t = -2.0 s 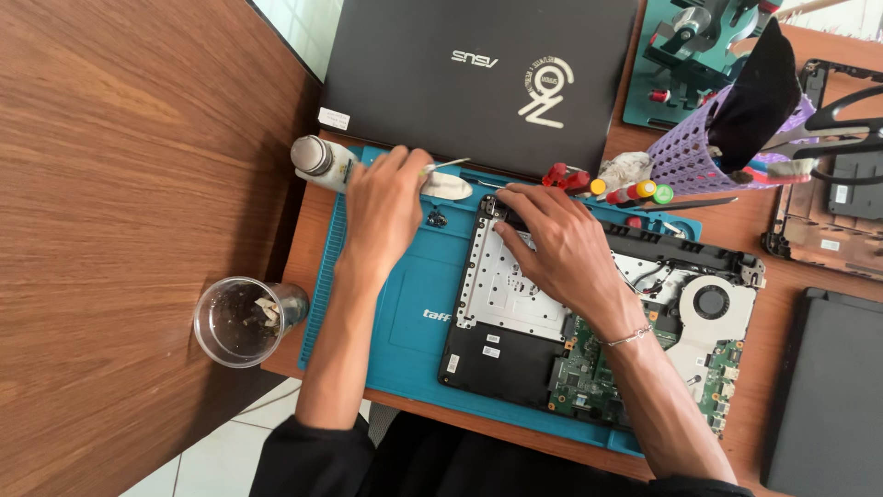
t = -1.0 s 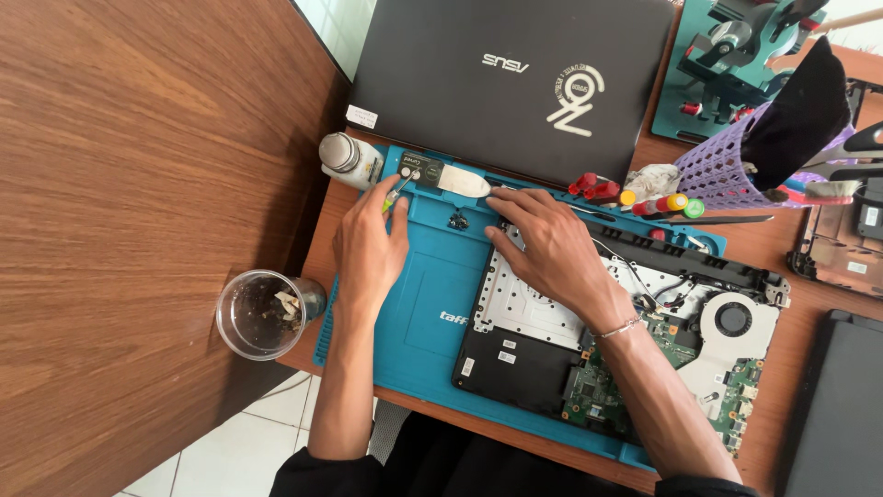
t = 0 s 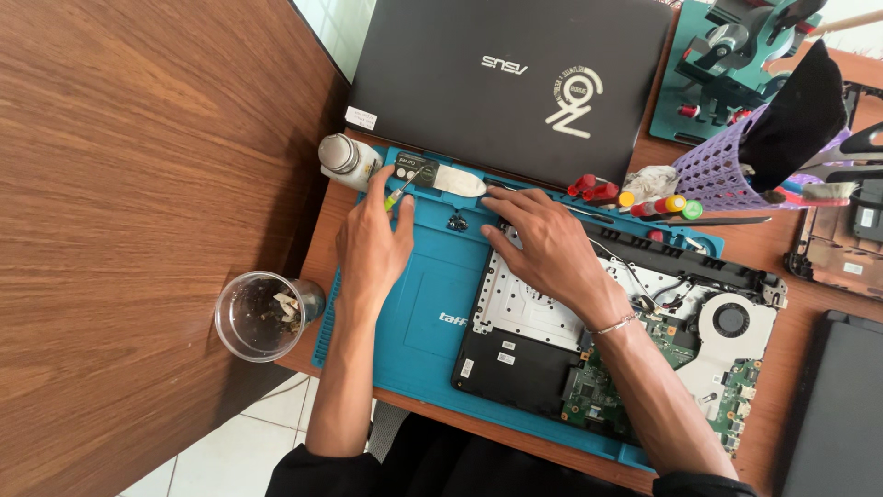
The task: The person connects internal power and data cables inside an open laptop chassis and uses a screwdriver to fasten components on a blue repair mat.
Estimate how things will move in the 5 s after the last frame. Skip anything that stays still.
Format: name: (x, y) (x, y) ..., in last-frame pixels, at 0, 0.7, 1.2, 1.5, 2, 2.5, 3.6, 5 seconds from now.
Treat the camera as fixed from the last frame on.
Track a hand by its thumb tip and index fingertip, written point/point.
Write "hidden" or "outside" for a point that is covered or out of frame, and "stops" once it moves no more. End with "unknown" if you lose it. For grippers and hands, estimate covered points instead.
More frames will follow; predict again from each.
small yellow-green screwdriver: (393, 199) (390, 203) (392, 202) (389, 204) (389, 204) (389, 205) (402, 241) (427, 236)
left hand: (408, 199)/(391, 167) (405, 204)/(383, 170) (408, 202)/(384, 168) (406, 205)/(381, 171) (407, 204)/(381, 171) (406, 205)/(381, 170) (424, 234)/(422, 222) (429, 240)/(442, 209)

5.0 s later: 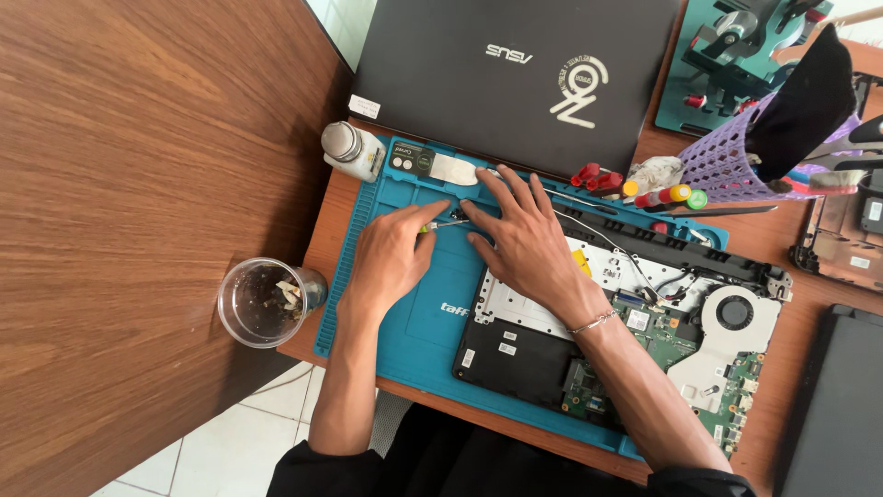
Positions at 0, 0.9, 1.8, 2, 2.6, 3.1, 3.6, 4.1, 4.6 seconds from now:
small yellow-green screwdriver: (428, 228) (433, 226) (436, 245) (443, 244) (438, 242) (456, 239) (465, 234) (456, 229) (362, 201)
left hand: (430, 232)/(443, 201) (437, 228)/(451, 202) (441, 248)/(449, 234) (457, 248)/(462, 229) (440, 246)/(445, 237) (451, 238)/(470, 221) (461, 228)/(468, 223) (453, 226)/(457, 220) (365, 204)/(362, 184)
right hand: (469, 240)/(465, 205) (475, 240)/(474, 213) (485, 244)/(484, 228) (498, 235)/(491, 220) (500, 234)/(493, 214) (502, 235)/(497, 214) (502, 234)/(498, 209) (503, 233)/(499, 207) (490, 236)/(486, 214)

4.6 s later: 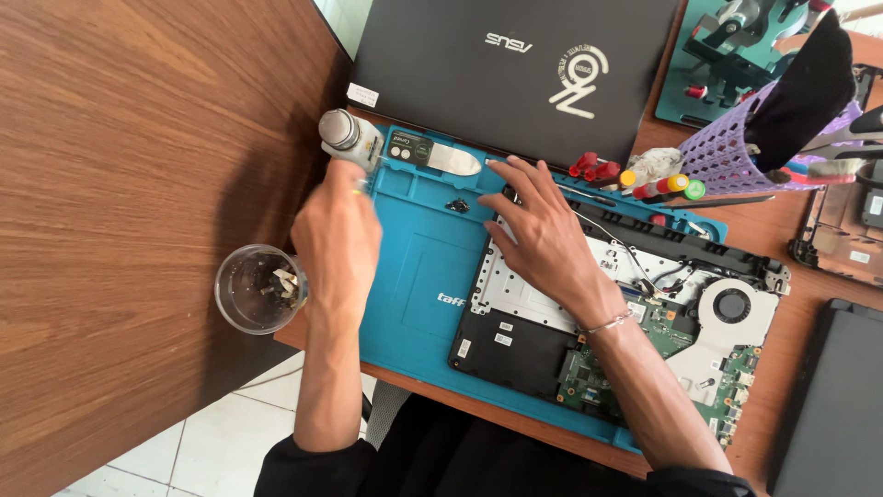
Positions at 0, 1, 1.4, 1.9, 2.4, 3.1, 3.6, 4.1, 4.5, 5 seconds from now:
small yellow-green screwdriver: (359, 188) (390, 198) (391, 201) (387, 202) (397, 199) (390, 203) (375, 200) (375, 203) (385, 203) (391, 205)
left hand: (362, 192)/(359, 170) (401, 205)/(391, 186) (402, 208)/(392, 190) (398, 211)/(388, 193) (394, 210)/(400, 181) (390, 211)/(393, 176) (380, 209)/(378, 173) (375, 212)/(380, 182) (383, 213)/(384, 175) (397, 210)/(395, 194)
right hand: (488, 226)/(485, 204) (465, 210)/(469, 203) (468, 202)/(467, 197) (474, 200)/(468, 195) (476, 226)/(479, 216) (481, 225)/(479, 219) (489, 224)/(478, 216) (492, 222)/(480, 209) (492, 224)/(483, 206) (493, 219)/(495, 210)

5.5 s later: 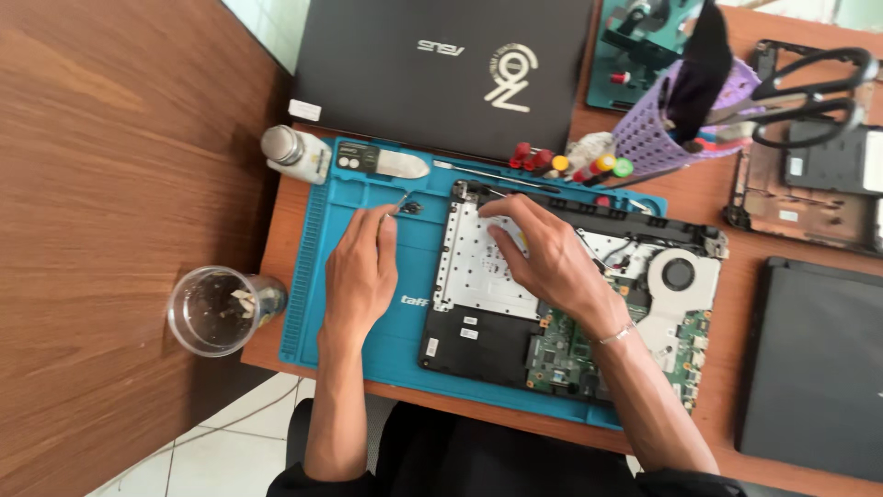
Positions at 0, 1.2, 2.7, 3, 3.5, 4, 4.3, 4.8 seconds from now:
small yellow-green screwdriver: (392, 213) (401, 259) (374, 256) (421, 227) (449, 200) hidden hidden hidden
left hand: (391, 221)/(393, 213) (415, 250)/(413, 237) (382, 250)/(382, 230) (425, 230)/(423, 209) (448, 202)/(430, 206) (437, 191)/(440, 195) (443, 191)/(450, 191) (444, 193)/(451, 193)
right hand: (486, 236)/(488, 217) (626, 274)/(628, 255) (592, 262)/(592, 237) (524, 248)/(527, 218) (476, 254)/(488, 201) stops

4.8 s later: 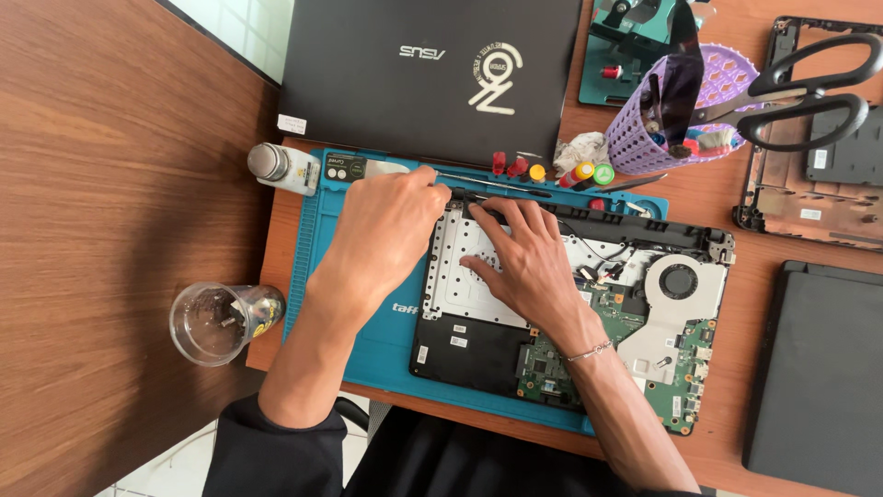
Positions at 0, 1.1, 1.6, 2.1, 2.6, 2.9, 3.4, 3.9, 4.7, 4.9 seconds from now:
left hand: (423, 205)/(431, 203) (434, 201)/(432, 207) (440, 199)/(443, 191) (432, 203)/(443, 183) (436, 195)/(442, 178) (437, 196)/(441, 188) (435, 198)/(442, 184) (453, 191)/(458, 180) (455, 201)/(447, 197) (444, 214)/(446, 193)

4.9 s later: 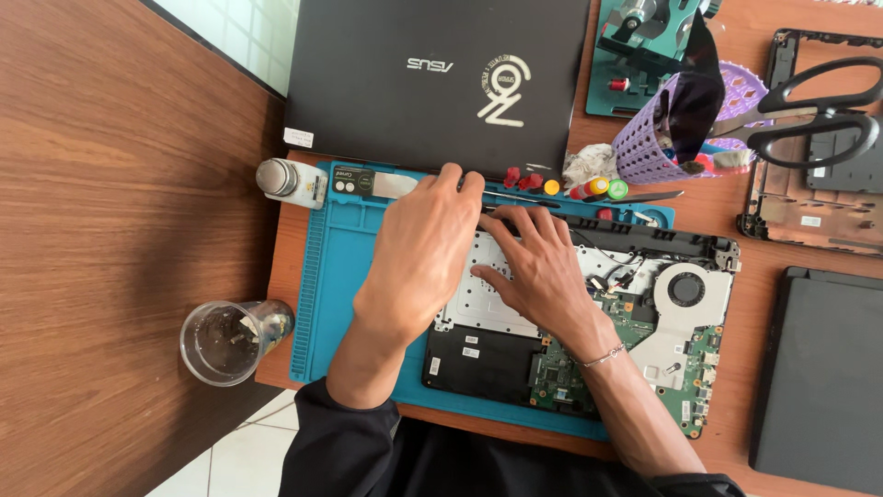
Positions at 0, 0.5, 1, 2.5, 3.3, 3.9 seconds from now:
left hand: (457, 224)/(460, 204) (458, 221)/(457, 205) (469, 206)/(452, 204) (312, 212)/(308, 211) (300, 206)/(303, 208) (324, 204)/(314, 203)
right hand: (475, 270)/(480, 220) (477, 271)/(479, 219) (475, 271)/(479, 219) (374, 234)/(366, 212) (353, 228)/(354, 219) (407, 248)/(409, 232)

